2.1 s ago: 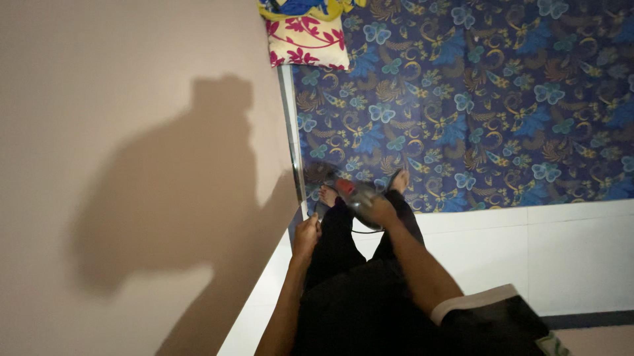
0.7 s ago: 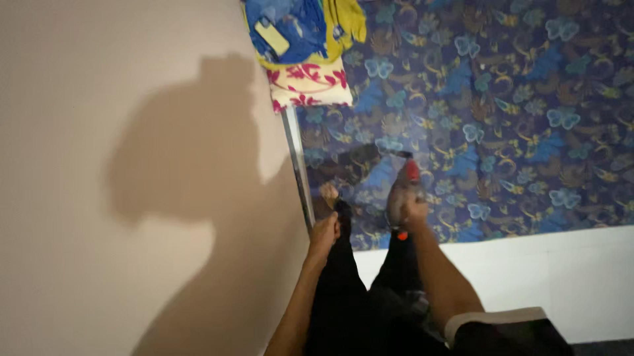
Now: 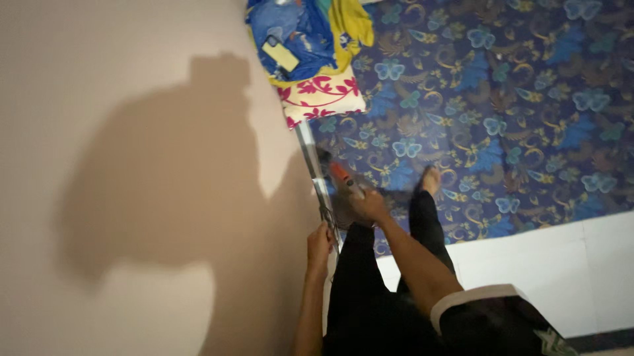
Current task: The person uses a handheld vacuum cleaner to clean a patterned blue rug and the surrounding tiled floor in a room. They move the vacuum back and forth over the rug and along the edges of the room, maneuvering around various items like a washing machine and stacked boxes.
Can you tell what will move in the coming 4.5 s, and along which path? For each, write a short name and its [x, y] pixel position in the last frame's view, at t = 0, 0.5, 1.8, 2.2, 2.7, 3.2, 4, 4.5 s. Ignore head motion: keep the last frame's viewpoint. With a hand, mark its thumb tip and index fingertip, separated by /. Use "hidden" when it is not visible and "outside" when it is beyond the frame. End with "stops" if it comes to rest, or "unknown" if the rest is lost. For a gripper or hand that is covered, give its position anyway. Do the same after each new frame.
orange and grey handheld vacuum: [352, 191] [490, 150] [369, 108] [410, 105] [409, 95] [455, 87] [493, 79] [505, 68]
metal vacuum tube with black nozzle: [326, 159] [476, 106] [354, 69] [381, 64] [379, 60] outside outside outside
black power cord: [328, 220] [474, 185] [339, 137] [388, 128] [392, 131] [385, 81] outside outside
left hand: [326, 223]/[331, 238] [398, 191]/[402, 206] [330, 130]/[332, 146] [359, 126]/[365, 143] [362, 132]/[368, 144] [357, 5]/[362, 29] outside outside
right hand: [350, 195]/[361, 184] [483, 147]/[492, 152] [365, 119]/[373, 122] [407, 108]/[416, 112] [408, 96]/[412, 95] [473, 151]/[474, 152] [548, 147]/[538, 169] [548, 146]/[549, 158]

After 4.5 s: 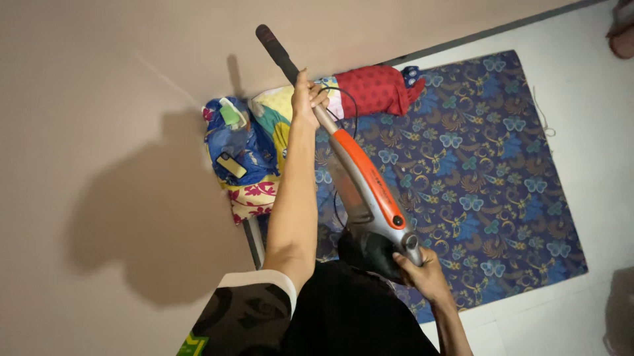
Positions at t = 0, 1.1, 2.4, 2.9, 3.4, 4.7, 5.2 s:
orange and grey handheld vacuum: [369, 203] [390, 200] [520, 188] [469, 220] [458, 271] [420, 176] [374, 197]
metal vacuum tube with black nozzle: [296, 79] [347, 69] [310, 85] [408, 89] [477, 155] [290, 92] [284, 68]
black power cord: [354, 117] [339, 178] hidden [335, 84] [383, 95] [325, 180] [308, 183]
left hand: [304, 68]/[310, 85] [365, 55]/[365, 74] [308, 30]/[314, 53] [450, 98]/[440, 131] [481, 183]/[475, 175] [282, 32]/[284, 59] [270, 25]/[274, 47]
right hand: [399, 255]/[400, 263] [391, 249]/[396, 247] [441, 235]/[452, 233] [396, 222]/[402, 215] [402, 220]/[405, 211] [409, 234]/[415, 230] [395, 253]/[399, 246]

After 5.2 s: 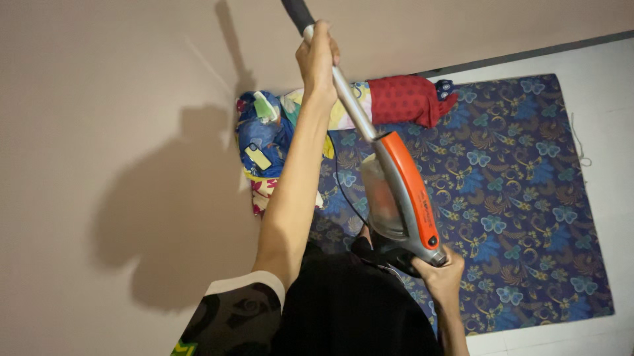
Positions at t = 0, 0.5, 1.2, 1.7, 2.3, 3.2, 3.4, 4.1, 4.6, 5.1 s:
orange and grey handheld vacuum: [400, 201] [385, 204] [348, 189] [348, 189] [359, 186] [369, 187] [366, 191] [363, 196] [364, 200] [382, 202]
metal vacuum tube with black nozzle: [330, 64] [291, 66] [279, 64] [284, 57] [301, 56] [314, 58] [317, 63] [302, 63] [322, 63] [338, 88]
black power cord: [338, 178] [328, 166] [306, 168] [312, 171] [325, 176] [321, 183] [321, 184] [324, 190] stops
left hand: [324, 22]/[324, 43] [298, 48]/[298, 58] [300, 69]/[298, 79] [309, 66]/[302, 78] [324, 67]/[318, 78] [333, 81]/[340, 90] [330, 81]/[341, 90] [326, 86]/[329, 96] [349, 91]/[351, 105] [320, 129]/[320, 135]
right hand: [416, 258]/[420, 252] [410, 253]/[413, 243] [370, 228]/[374, 228] [367, 232]/[372, 230] [373, 230]/[380, 227] [386, 231]/[390, 232] [384, 234]/[388, 234] [385, 240]/[388, 240] [384, 247]/[387, 249] [399, 239]/[402, 243]

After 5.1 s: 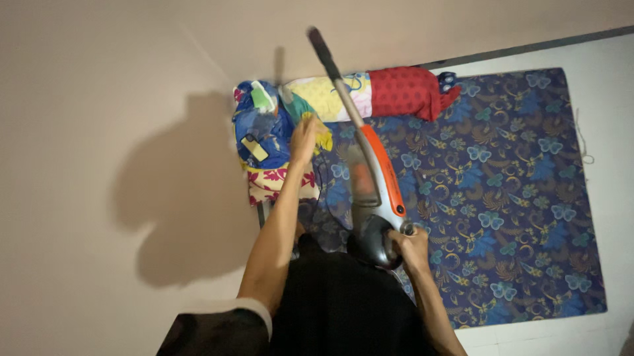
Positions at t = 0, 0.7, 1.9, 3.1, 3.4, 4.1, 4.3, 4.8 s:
orange and grey handheld vacuum: [376, 196] [389, 192] [330, 170] [341, 164] [349, 173] [343, 169] [341, 169] [351, 178]
metal vacuum tube with black nozzle: [336, 77] [362, 151] [311, 140] [318, 142] [318, 137] [276, 104] [278, 97] [284, 103]
black power cord: [319, 183] [350, 227] [312, 191] [318, 193] [322, 202] [316, 128] [327, 120] [333, 120]
left hand: [316, 120]/[317, 125] [318, 248]/[319, 251] [275, 205]/[279, 209] [305, 210]/[309, 214] [289, 205]/[289, 208] [292, 112]/[298, 120] [295, 109]/[297, 116] [304, 112]/[304, 122]
right hand: [392, 233]/[395, 237] [391, 199]/[397, 189] [328, 168]/[341, 165] [332, 170]/[339, 172] [349, 176]/[358, 179] [377, 199]/[382, 205] [373, 201]/[381, 211] [392, 190]/[388, 204]

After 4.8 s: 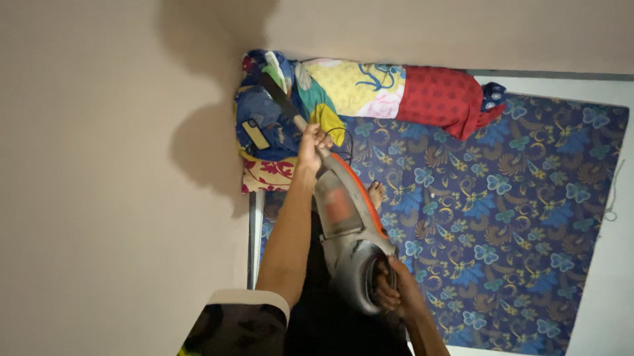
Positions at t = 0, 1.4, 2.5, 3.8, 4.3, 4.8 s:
orange and grey handheld vacuum: [352, 227] [383, 186] [345, 175] [437, 171] [385, 134] [363, 113]
metal vacuum tube with black nozzle: [294, 115] [367, 131] [332, 133] [425, 111] [375, 85] [338, 52]
black power cord: [349, 138] [337, 207] [308, 215] [405, 208] [327, 128] [327, 105]
left hand: [317, 122]/[314, 133] [297, 212]/[296, 212] [271, 229]/[279, 235] [356, 199]/[355, 211] [328, 137]/[335, 150] [327, 114]/[331, 125]
right hand: [393, 256]/[384, 272] [384, 194]/[389, 209] [342, 173]/[361, 177] [436, 177]/[439, 191] [380, 137]/[387, 147] [366, 117]/[372, 132]

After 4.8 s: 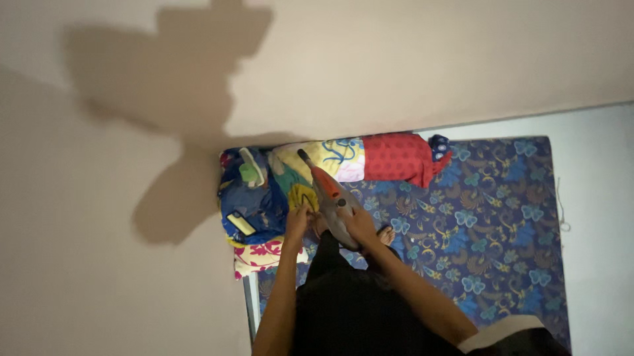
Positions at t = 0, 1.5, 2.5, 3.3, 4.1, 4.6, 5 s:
orange and grey handheld vacuum: [337, 203] [453, 202] [490, 190] [544, 266] [527, 166] [554, 191] [584, 234]
metal vacuum tube with black nozzle: [306, 158] [458, 163] [501, 155] [560, 242] [530, 130] [573, 166] [609, 227]
black power cord: [305, 198] [423, 193] [460, 197] [559, 252] [550, 203] [545, 176] [577, 202]
left hand: [307, 206]/[312, 214] [420, 200]/[417, 211] [446, 158]/[437, 168] [534, 199]/[519, 205] [508, 147]/[501, 156] [534, 128]/[523, 135] [557, 132]/[548, 138]
right hand: [340, 208]/[348, 216] [452, 208]/[447, 220] [499, 189]/[495, 199] [543, 263]/[545, 273] [530, 174]/[531, 175] [557, 194]/[553, 203] [586, 229]/[579, 234]

